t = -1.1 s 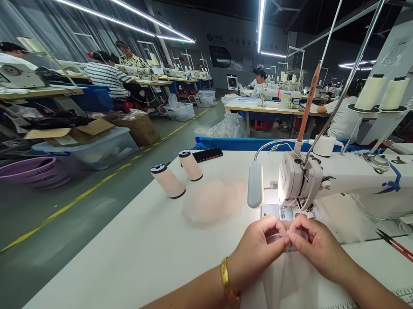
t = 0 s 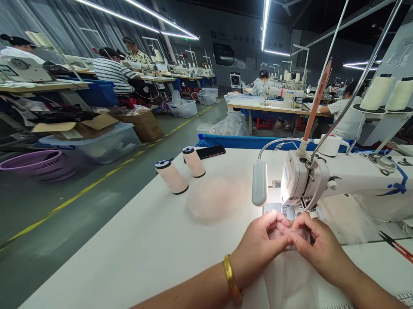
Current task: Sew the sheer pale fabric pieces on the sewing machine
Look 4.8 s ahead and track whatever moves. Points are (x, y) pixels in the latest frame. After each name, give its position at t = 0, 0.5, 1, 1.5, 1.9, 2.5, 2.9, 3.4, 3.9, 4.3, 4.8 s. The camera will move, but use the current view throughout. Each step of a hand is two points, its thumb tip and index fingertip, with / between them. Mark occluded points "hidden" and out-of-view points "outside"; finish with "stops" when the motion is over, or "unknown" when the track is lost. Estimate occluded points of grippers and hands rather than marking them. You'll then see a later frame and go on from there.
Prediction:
sheer pale fabric piece: (290, 270) (290, 268) (290, 269) (290, 267) (289, 266) (291, 275) (292, 274) (292, 257) (293, 250) (294, 251) (288, 251)
left hand: (299, 239)/(288, 230) (297, 235)/(290, 234) (295, 238)/(289, 233) (294, 233)/(285, 236) (294, 231)/(288, 236) (302, 251)/(291, 252) (290, 243)/(281, 250) (286, 235)/(281, 247) (286, 240)/(283, 238) (286, 241)/(283, 236) (271, 244)/(275, 249)
right hand: (291, 232)/(296, 239) (292, 230)/(295, 242) (292, 232)/(297, 245) (292, 231)/(295, 241) (291, 231)/(290, 232) (293, 239)/(302, 249) (295, 234)/(299, 243) (295, 226)/(291, 228) (298, 223)/(285, 218) (299, 222)/(286, 215) (298, 250)/(293, 251)

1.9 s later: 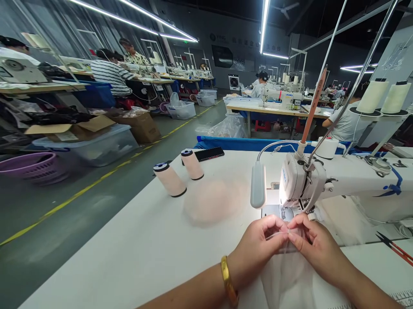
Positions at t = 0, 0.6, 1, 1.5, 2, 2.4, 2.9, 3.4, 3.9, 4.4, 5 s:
sheer pale fabric piece: (288, 268) (290, 277) (291, 276) (291, 259) (292, 252) (293, 253) (287, 253) (288, 221) (287, 222) (288, 226) (290, 244)
left hand: (293, 233)/(286, 238) (301, 253)/(290, 254) (289, 245)/(280, 253) (284, 237)/(279, 249) (285, 242)/(282, 240) (285, 243)/(282, 238) (270, 246)/(273, 251) (275, 228)/(279, 231) (284, 225)/(282, 230) (288, 234)/(280, 245) (283, 246)/(286, 256)
right hand: (290, 233)/(289, 234) (292, 240)/(301, 250) (294, 236)/(298, 245) (294, 228)/(289, 230) (297, 225)/(284, 220) (298, 224)/(284, 217) (296, 252)/(292, 253) (299, 221)/(294, 229) (300, 222)/(295, 228) (300, 231)/(296, 240) (297, 253)/(298, 257)

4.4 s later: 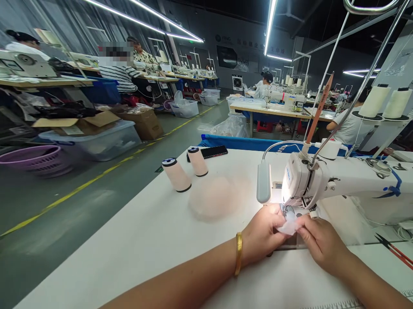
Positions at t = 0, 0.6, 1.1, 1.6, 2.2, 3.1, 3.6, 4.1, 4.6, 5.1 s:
sheer pale fabric piece: (289, 224) (291, 241) (290, 229) (289, 219) (289, 220) (287, 224) (286, 224) (286, 219) (285, 216) (287, 233)
left hand: (289, 232)/(282, 242) (284, 243)/(287, 253) (282, 229)/(284, 237) (281, 218)/(286, 226) (276, 223)/(285, 226) (278, 229)/(283, 235) (278, 231)/(284, 236) (279, 221)/(282, 229) (280, 224)/(278, 217) (278, 235)/(276, 239)
right hand: (301, 229)/(297, 238) (297, 250)/(298, 254) (293, 244)/(292, 236) (296, 220)/(289, 223) (304, 222)/(289, 218) (298, 234)/(294, 239) (297, 232)/(286, 233) (299, 227)/(287, 222) (300, 225)/(288, 218) (300, 235)/(290, 240)

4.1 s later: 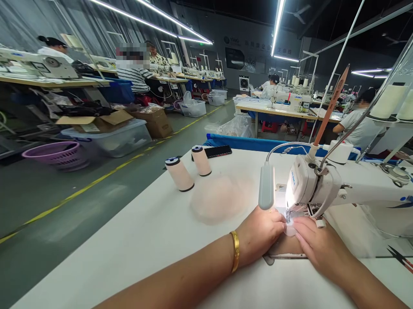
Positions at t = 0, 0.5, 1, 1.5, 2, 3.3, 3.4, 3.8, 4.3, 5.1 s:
sheer pale fabric piece: (290, 225) (289, 221) (291, 240) (290, 238) (291, 234) (288, 220) (288, 219) (286, 218) (274, 246) (290, 251)
left hand: (283, 226)/(285, 235) (284, 230)/(282, 221) (281, 242)/(279, 246) (285, 241)/(288, 245) (286, 250)/(288, 257) (283, 228)/(285, 236) (283, 225)/(284, 233) (281, 228)/(283, 216) (268, 242)/(266, 244) (283, 235)/(284, 237)
right hand: (303, 233)/(291, 228) (305, 231)/(292, 224) (304, 243)/(293, 247) (305, 243)/(296, 248) (307, 242)/(291, 241) (306, 236)/(289, 230) (307, 235)/(289, 225) (308, 232)/(291, 221) (288, 267)/(271, 262) (297, 240)/(297, 248)

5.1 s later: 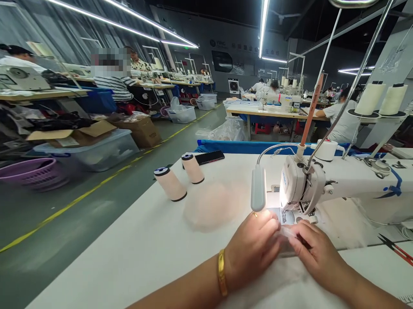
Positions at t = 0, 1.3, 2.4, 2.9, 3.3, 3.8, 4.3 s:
sheer pale fabric piece: (286, 249) (285, 247) (286, 246) outside (296, 276) (297, 263) (289, 263)
left hand: (279, 234)/(280, 237) (280, 230)/(289, 236) (282, 229)/(286, 239) outside (283, 246)/(284, 252) (286, 244)/(284, 256) (287, 247)/(282, 250)
right hand: (292, 238)/(293, 246) (293, 240)/(296, 253) (295, 242)/(289, 237) (323, 303)/outside (296, 241)/(299, 244) (315, 235)/(306, 237) (293, 238)/(286, 247)

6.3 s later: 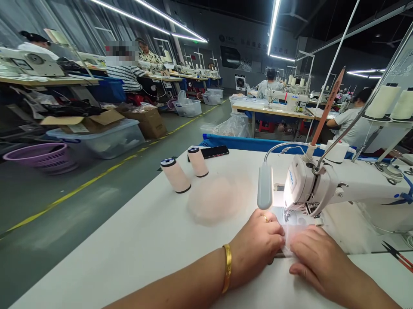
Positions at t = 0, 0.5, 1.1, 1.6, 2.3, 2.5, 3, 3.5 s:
sheer pale fabric piece: (288, 240) (289, 234) (289, 232) (289, 225) (285, 220) (285, 220) (288, 226) (286, 226)
left hand: (280, 240)/(284, 248) (281, 232)/(284, 238) (281, 232)/(286, 236) (281, 222)/(284, 229) (281, 239)/(273, 241) (281, 249)/(280, 248) (285, 246)/(286, 250) (286, 253)/(288, 257)
right hand: (291, 261)/(298, 263) (293, 251)/(294, 250) (295, 245)/(288, 241) (294, 236)/(290, 233) (299, 239)/(287, 230) (298, 240)/(290, 242) (305, 241)/(292, 242) (303, 240)/(289, 239)

